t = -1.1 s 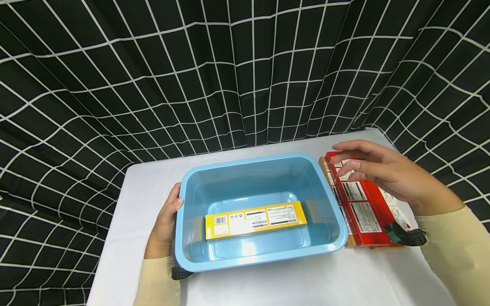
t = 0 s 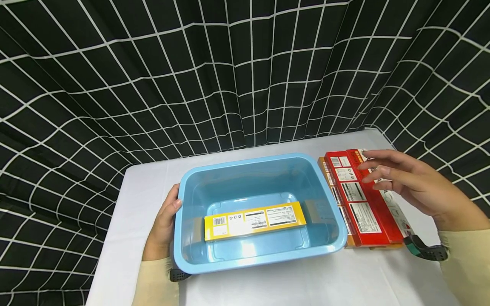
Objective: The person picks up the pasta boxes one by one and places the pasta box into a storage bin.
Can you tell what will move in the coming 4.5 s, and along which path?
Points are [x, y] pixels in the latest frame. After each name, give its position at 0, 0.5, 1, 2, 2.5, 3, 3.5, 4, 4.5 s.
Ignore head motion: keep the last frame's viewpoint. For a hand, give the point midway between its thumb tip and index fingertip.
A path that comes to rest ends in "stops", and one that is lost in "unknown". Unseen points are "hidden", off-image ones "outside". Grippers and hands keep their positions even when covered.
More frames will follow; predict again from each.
right hand: [377, 163] [386, 162] [397, 161] [407, 168] [407, 173] [400, 179] [396, 183] [390, 184] [390, 186]

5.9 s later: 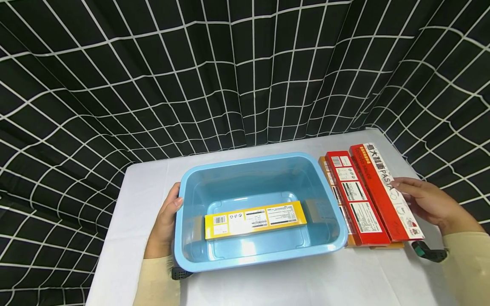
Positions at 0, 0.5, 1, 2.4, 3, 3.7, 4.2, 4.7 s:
red and white tomato sauce pasta box: [386, 190] [387, 187] [389, 184] [371, 177] [364, 178] [358, 182] [354, 183] [352, 184]

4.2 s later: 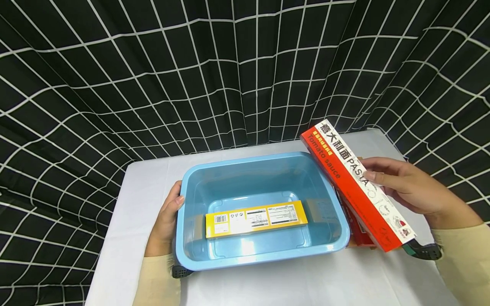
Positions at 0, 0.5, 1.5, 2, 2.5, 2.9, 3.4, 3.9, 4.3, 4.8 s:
red and white tomato sauce pasta box: [356, 184] [355, 184] [347, 184] [347, 181] [341, 178] [330, 172] [319, 171] [308, 175] [304, 177] [296, 177]
right hand: [367, 171] [364, 170] [356, 171] [358, 169] [354, 166] [345, 160] [334, 160] [322, 163] [317, 164] [307, 164]

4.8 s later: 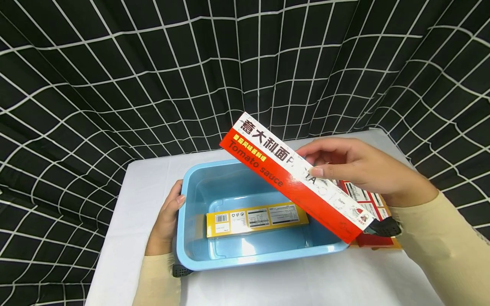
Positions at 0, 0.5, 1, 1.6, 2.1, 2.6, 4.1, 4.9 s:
red and white tomato sauce pasta box: [299, 178] [287, 180] [278, 189] [269, 202] [265, 214] [258, 222] [260, 237] [260, 239]
right hand: [310, 164] [300, 169] [289, 179] [276, 193] [267, 208] [260, 221] [260, 238] [262, 240]

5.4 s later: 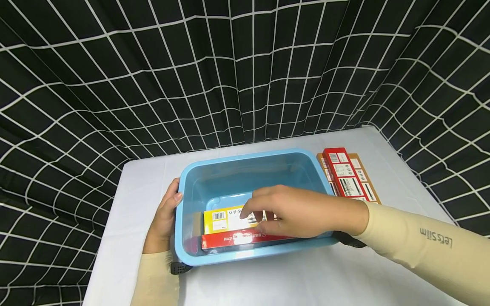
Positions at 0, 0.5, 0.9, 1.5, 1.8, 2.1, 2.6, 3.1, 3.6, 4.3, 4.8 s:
right hand: [254, 225] [257, 216] [266, 203] [285, 186] [295, 179] [313, 168] [332, 160] [344, 157] [355, 156] [367, 158] [374, 160]

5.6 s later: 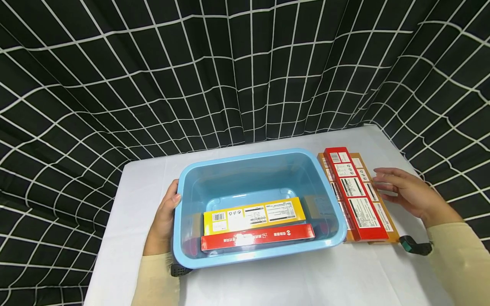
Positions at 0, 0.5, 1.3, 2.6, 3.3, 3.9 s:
brown pasta box: [373, 195] [373, 195] [373, 193] hidden [380, 192] [384, 184]
right hand: [380, 173] [380, 179] [376, 184] unknown

